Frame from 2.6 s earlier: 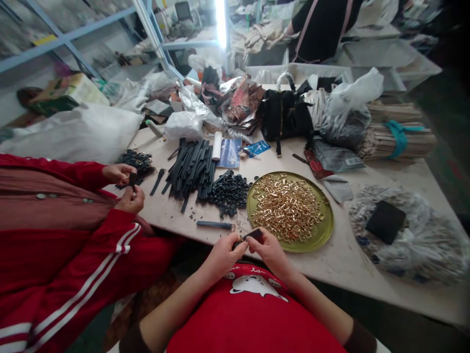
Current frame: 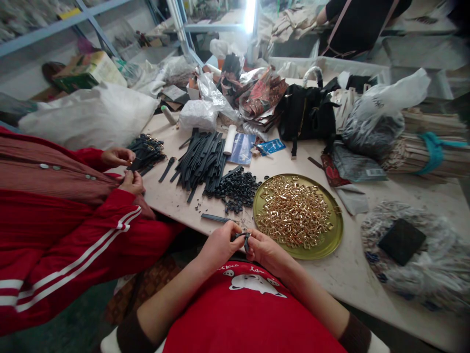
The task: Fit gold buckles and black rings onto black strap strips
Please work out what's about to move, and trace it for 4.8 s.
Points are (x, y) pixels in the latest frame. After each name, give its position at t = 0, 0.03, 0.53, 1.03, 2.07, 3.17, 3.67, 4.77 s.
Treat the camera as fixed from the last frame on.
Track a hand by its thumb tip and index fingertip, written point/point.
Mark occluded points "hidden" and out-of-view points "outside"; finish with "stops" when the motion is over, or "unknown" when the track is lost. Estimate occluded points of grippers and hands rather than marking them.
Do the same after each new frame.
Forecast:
black strap strip: (243, 237) (243, 237) (236, 230) (230, 227) (245, 252) (216, 215) (212, 212) (212, 212)
black strap strip: hidden hidden hidden hidden hidden (207, 174) (230, 208) (197, 217)
left hand: (244, 237)/(241, 234) (243, 237)/(241, 235) (235, 232)/(240, 229) (225, 218)/(232, 217) (242, 261)/(240, 269) (205, 183)/(205, 187) (205, 212)/(204, 215) (204, 202)/(213, 202)
right hand: (248, 240)/(247, 241) (247, 240)/(248, 241) (236, 223)/(238, 223) (228, 217)/(228, 220) (248, 247)/(243, 246) (229, 196)/(227, 195) (244, 205)/(249, 211) (226, 197)/(226, 197)

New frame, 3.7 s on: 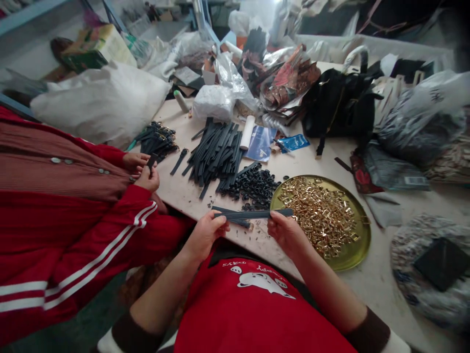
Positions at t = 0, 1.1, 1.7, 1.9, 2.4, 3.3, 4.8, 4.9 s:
black strap strip: (253, 214) (215, 219) (247, 202) (255, 216) (262, 242) (265, 258) (268, 201) (278, 213)
left hand: (225, 217)/(223, 219) (222, 202)/(231, 203) (243, 206)/(244, 214) (251, 223)/(252, 231) (257, 249)/(256, 254) (261, 264)/(260, 271) (271, 208)/(268, 206) (279, 221)/(275, 219)
right hand: (270, 212)/(274, 218) (242, 196)/(242, 196) (256, 198)/(257, 201) (262, 214)/(262, 212) (268, 245)/(269, 240) (272, 262)/(270, 254) (273, 208)/(273, 210) (281, 218)/(282, 219)

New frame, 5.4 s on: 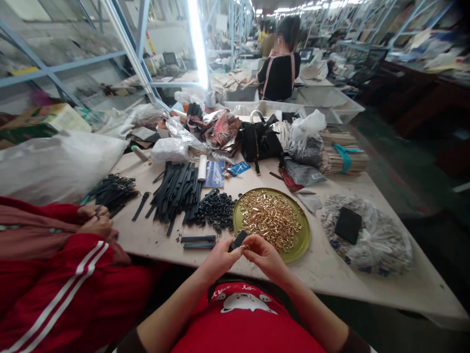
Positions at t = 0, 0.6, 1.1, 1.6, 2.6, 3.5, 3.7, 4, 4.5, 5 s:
black strap strip: (239, 240) (240, 255) (246, 254) (237, 244) (216, 221) (236, 262) (238, 257) (232, 255) (212, 245) (207, 234)
left hand: (242, 248)/(242, 251) (240, 261)/(239, 269) (244, 258)/(241, 266) (232, 248)/(227, 258) (214, 223)/(212, 230) (236, 264)/(240, 270) (236, 259)/(240, 265) (231, 262)/(233, 252) (213, 246)/(211, 245) (210, 234)/(211, 235)
right hand: (245, 253)/(246, 247) (247, 250)/(249, 249) (249, 251)/(247, 255) (231, 247)/(234, 252) (220, 218)/(222, 221) (239, 257)/(229, 254) (242, 251)/(232, 250) (236, 250)/(234, 254) (216, 241)/(217, 244) (212, 230)/(215, 236)

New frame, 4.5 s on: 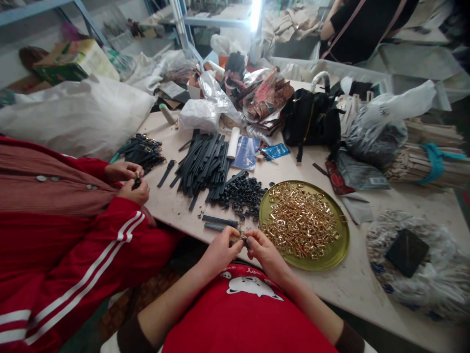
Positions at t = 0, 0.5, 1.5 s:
black strap strip: (242, 239) (236, 224) (272, 287)
left hand: (243, 241)/(239, 237) (240, 225)/(240, 225) (278, 300)/(279, 294)
right hand: (249, 237)/(247, 239) (243, 222)/(244, 228) (272, 280)/(267, 279)

